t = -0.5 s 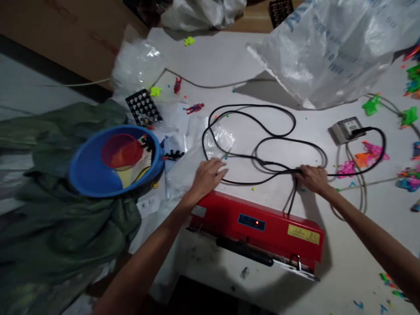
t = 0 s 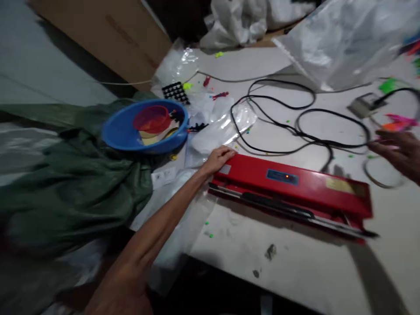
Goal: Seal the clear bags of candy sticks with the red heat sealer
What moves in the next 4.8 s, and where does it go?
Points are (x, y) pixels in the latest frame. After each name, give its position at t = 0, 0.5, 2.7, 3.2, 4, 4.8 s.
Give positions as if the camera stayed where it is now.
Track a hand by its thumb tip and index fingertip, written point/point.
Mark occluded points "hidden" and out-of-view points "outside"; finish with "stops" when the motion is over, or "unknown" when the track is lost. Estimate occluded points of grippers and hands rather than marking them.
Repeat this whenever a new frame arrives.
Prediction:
red heat sealer: (289, 194) (289, 194) (289, 194) (289, 194) (319, 204) (321, 209)
clear bag of candy sticks: hidden outside (309, 291) (317, 290) (317, 285) (317, 285)
left hand: (235, 152)/(236, 154) (288, 202)/(281, 178) (282, 241)/(280, 240) (268, 236)/(267, 222) (292, 196)/(291, 197) (309, 209)/(303, 207)
right hand: (365, 147)/(364, 136) outside (388, 260)/(365, 256) (399, 256)/(397, 245) (335, 226)/(346, 232) (326, 233)/(332, 233)

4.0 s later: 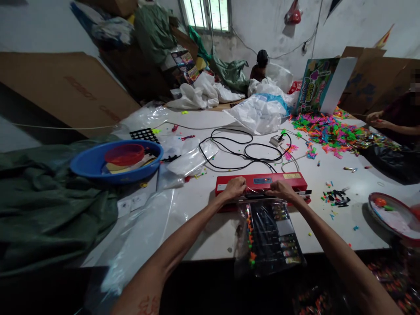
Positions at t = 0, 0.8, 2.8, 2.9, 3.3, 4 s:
left hand: (245, 186)/(245, 188) (255, 190)/(253, 193) (73, 283)/(79, 283) (71, 289)/(75, 288) unknown

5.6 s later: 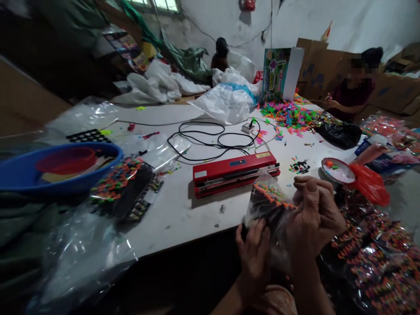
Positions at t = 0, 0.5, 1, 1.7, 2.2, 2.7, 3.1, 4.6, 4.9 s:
clear bag of candy sticks: (270, 214) (245, 215) (249, 214) (247, 211) (250, 207) (250, 206) (251, 206) (252, 207) (229, 223)
left hand: (265, 250)/(263, 232) (220, 178)/(227, 187) unknown
right hand: (314, 187)/(296, 196) (264, 160)/(264, 169) (259, 174)/(261, 182) (262, 174)/(260, 182) (263, 173)/(265, 173) (270, 167)/(271, 167) (262, 168)/(263, 168) (264, 190)/(267, 190) (243, 222)/(247, 211)

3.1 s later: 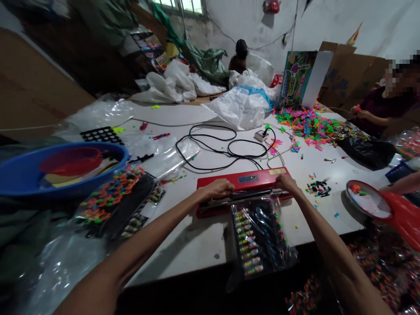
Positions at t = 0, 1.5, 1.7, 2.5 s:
clear bag of candy sticks: (260, 236) (261, 238) (233, 262) (215, 273)
left hand: (230, 196)/(230, 198) (215, 308)/(215, 301) (213, 300)/(224, 293) unknown
right hand: (275, 186)/(276, 185) (278, 219)/(279, 215) (250, 263)/(255, 243) (230, 265)/(246, 231)

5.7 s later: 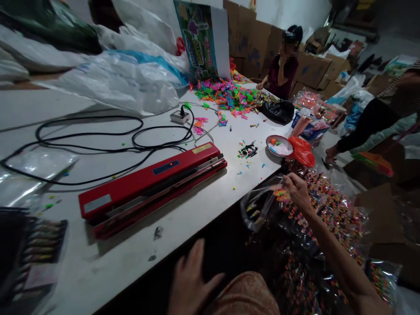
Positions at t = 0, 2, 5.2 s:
clear bag of candy sticks: (269, 208) (185, 224) outside
left hand: (226, 260)/(211, 229) (140, 217)/(141, 217) (186, 261)/(190, 257)
right hand: (285, 178)/(284, 185) (211, 171)/(214, 174) (285, 213)/(278, 212)

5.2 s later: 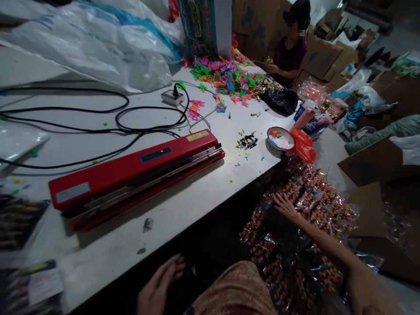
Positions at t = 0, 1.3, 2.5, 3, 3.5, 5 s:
red heat sealer: (144, 179) (144, 179) (144, 179) (144, 179) (145, 176) (138, 195)
clear bag of candy sticks: (279, 236) (244, 240) (195, 222) (190, 215) stops
left hand: (177, 258)/(182, 251) (207, 218)/(214, 210) (137, 209)/(145, 212) (128, 206)/(132, 207) (109, 202)/(110, 202) (122, 192)/(120, 190)
right hand: (281, 208)/(274, 207) (267, 205)/(268, 205) (200, 166)/(203, 170) (201, 163)/(208, 162) (171, 174)/(188, 177) (173, 181)/(189, 178)

